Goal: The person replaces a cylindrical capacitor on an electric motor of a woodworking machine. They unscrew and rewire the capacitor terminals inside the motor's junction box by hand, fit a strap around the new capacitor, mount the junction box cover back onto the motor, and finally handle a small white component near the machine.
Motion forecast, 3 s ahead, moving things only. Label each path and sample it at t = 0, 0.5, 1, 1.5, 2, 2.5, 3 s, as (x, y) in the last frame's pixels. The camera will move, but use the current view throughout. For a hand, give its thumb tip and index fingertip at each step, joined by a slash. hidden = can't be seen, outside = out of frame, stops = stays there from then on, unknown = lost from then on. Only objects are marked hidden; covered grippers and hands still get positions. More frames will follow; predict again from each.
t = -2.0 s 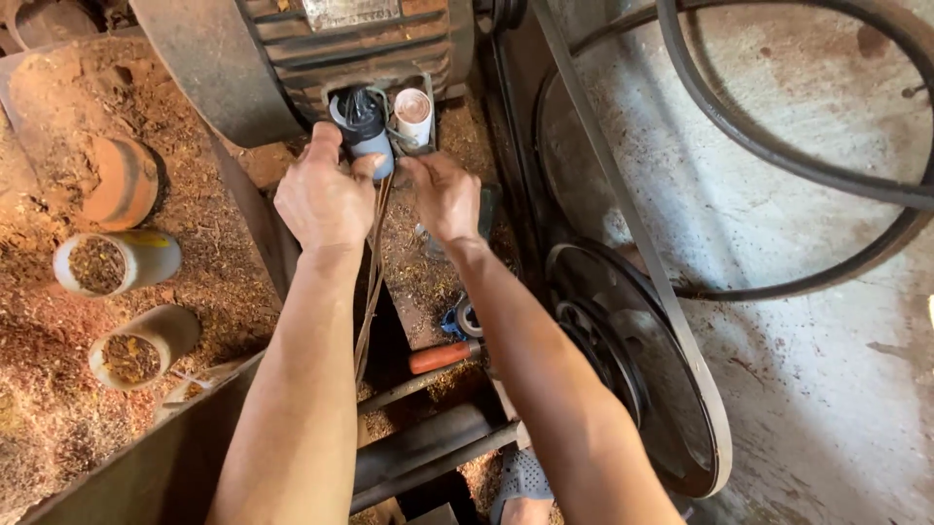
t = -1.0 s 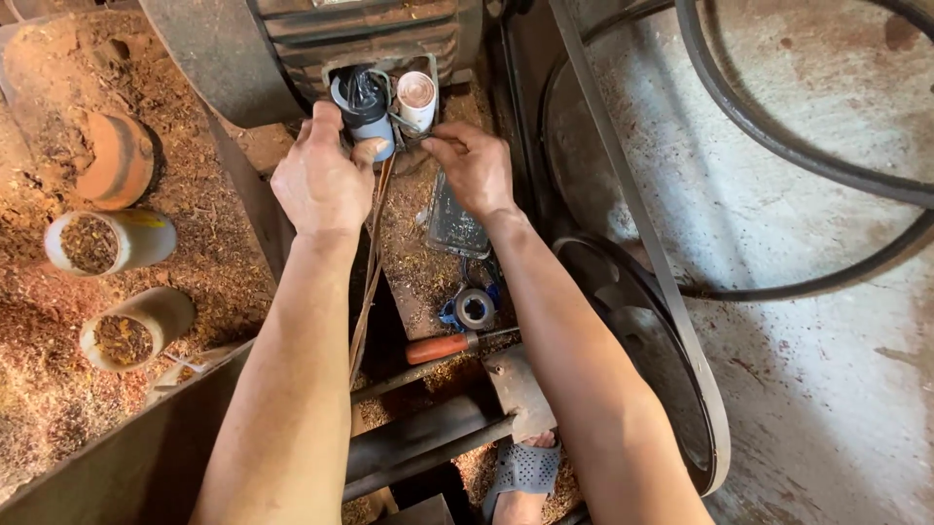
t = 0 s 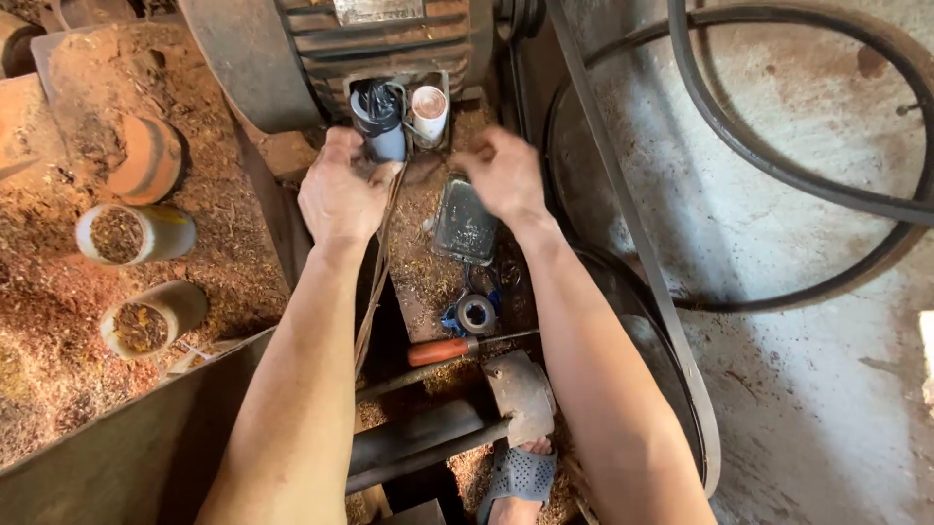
dark green metal junction box cover: (466, 220) (468, 224) (457, 263) (391, 221) (370, 141) (381, 131) (381, 127)
left hand: (390, 169)/(357, 146) (428, 260)/(402, 244) (417, 291)/(389, 270) (399, 232)/(349, 191) (371, 161)/(333, 108) (377, 148)/(343, 105) (382, 145)/(349, 110)
right hand: (459, 159)/(469, 150) (481, 213)/(511, 184) (480, 233)/(477, 201) (437, 221)/(432, 171) (404, 166)/(429, 106) (421, 149)/(441, 93) (412, 146)/(444, 90)

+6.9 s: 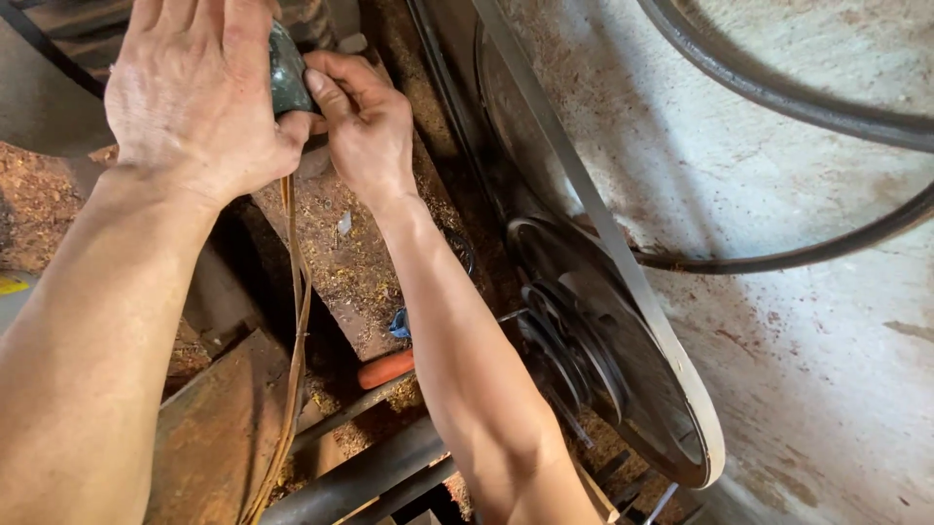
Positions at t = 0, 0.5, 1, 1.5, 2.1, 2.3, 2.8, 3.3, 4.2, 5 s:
dark green metal junction box cover: (280, 73) (250, 83) (227, 87) (214, 83) (225, 94) (212, 111) (216, 120) (221, 127) (216, 121) (252, 84)
right hand: (310, 82)/(300, 63) (307, 127)/(309, 76) (274, 139)/(315, 77) (275, 133)/(320, 76) (283, 147)/(319, 85) (258, 158)/(308, 89) (236, 153)/(284, 50) (253, 149)/(293, 72) (271, 132)/(319, 68) (273, 121)/(282, 71)

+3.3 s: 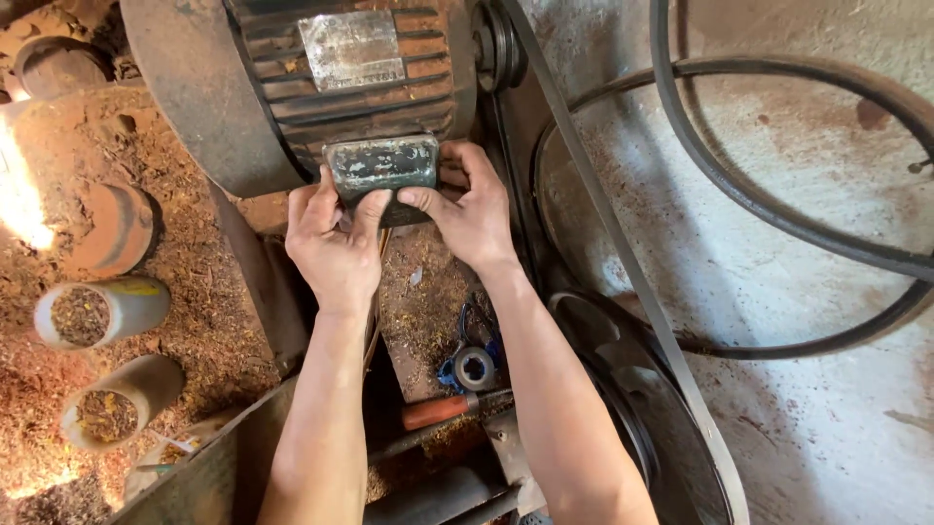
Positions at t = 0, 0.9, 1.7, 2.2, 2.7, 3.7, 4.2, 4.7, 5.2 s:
dark green metal junction box cover: (382, 178) (379, 173) (404, 154) (410, 158) (386, 172) (372, 177) (373, 173) (376, 186) (375, 169)
screwdriver with orange-red handle: (455, 407) (455, 407) (455, 407) (455, 407) (455, 407) (414, 344) (208, 427) (361, 269) (202, 337)
left hand: (383, 190)/(339, 163) (392, 189)/(339, 160) (409, 187)/(397, 116) (405, 194)/(398, 114) (417, 197)/(327, 124) (412, 207)/(302, 184) (410, 199)/(312, 189) (409, 205)/(311, 183) (415, 197)/(318, 185)
right hand: (401, 195)/(435, 150) (413, 186)/(451, 150) (414, 179)/(423, 149) (416, 184)/(426, 152) (444, 339)/(446, 323) (394, 386)/(386, 320) (285, 359)/(285, 333) (347, 286)/(361, 238) (251, 335)/(283, 288)

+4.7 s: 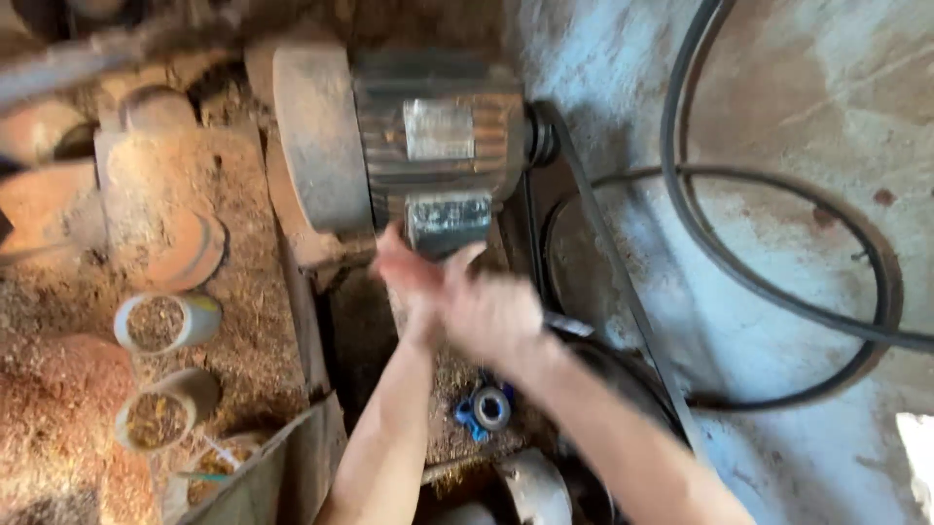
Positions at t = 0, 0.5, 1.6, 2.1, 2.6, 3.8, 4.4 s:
screwdriver with orange-red handle: (445, 289) (338, 324) (458, 170) (481, 186) (469, 180) (471, 165) (470, 168)
left hand: (474, 242)/(394, 212) (482, 237)/(399, 214) (483, 253)/(407, 221) (491, 244)/(405, 215) (470, 238)/(405, 210) (494, 234)/(394, 208) (495, 212)/(400, 204)
right hand: (430, 301)/(447, 264) (368, 328)/(400, 294) (440, 203)/(486, 175) (476, 198)/(481, 174) (466, 195)/(466, 179) (455, 186)/(459, 161) (452, 182)/(464, 162)

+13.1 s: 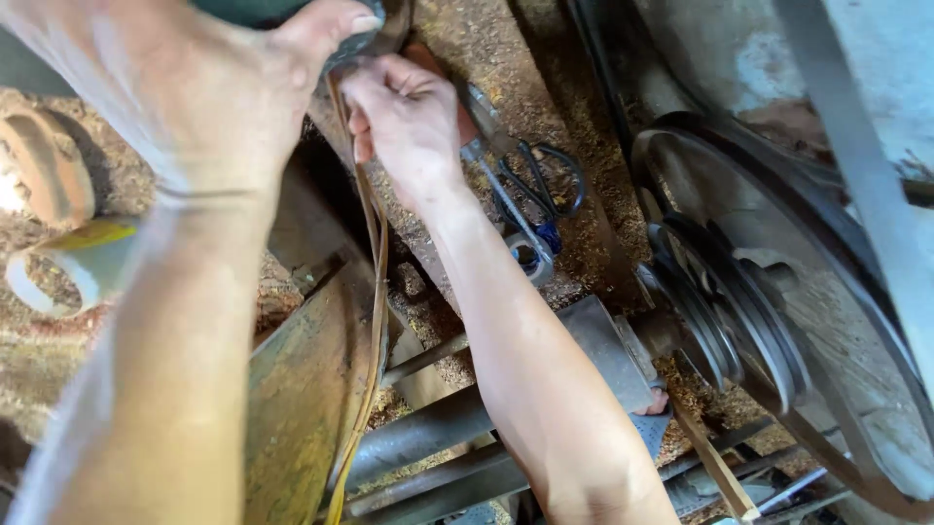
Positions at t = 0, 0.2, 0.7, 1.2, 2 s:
dark green metal junction box cover: (277, 17) (251, 9) (214, 11) stops
left hand: (327, 52)/outside (326, 44)/(18, 2) (292, 56)/(53, 34) (313, 69)/(319, 80) (316, 82)/(335, 91)
right hand: (351, 78)/(346, 89) (349, 72)/(347, 91) (343, 66)/(342, 68) (342, 78)/(331, 69) (366, 47)/(358, 35)

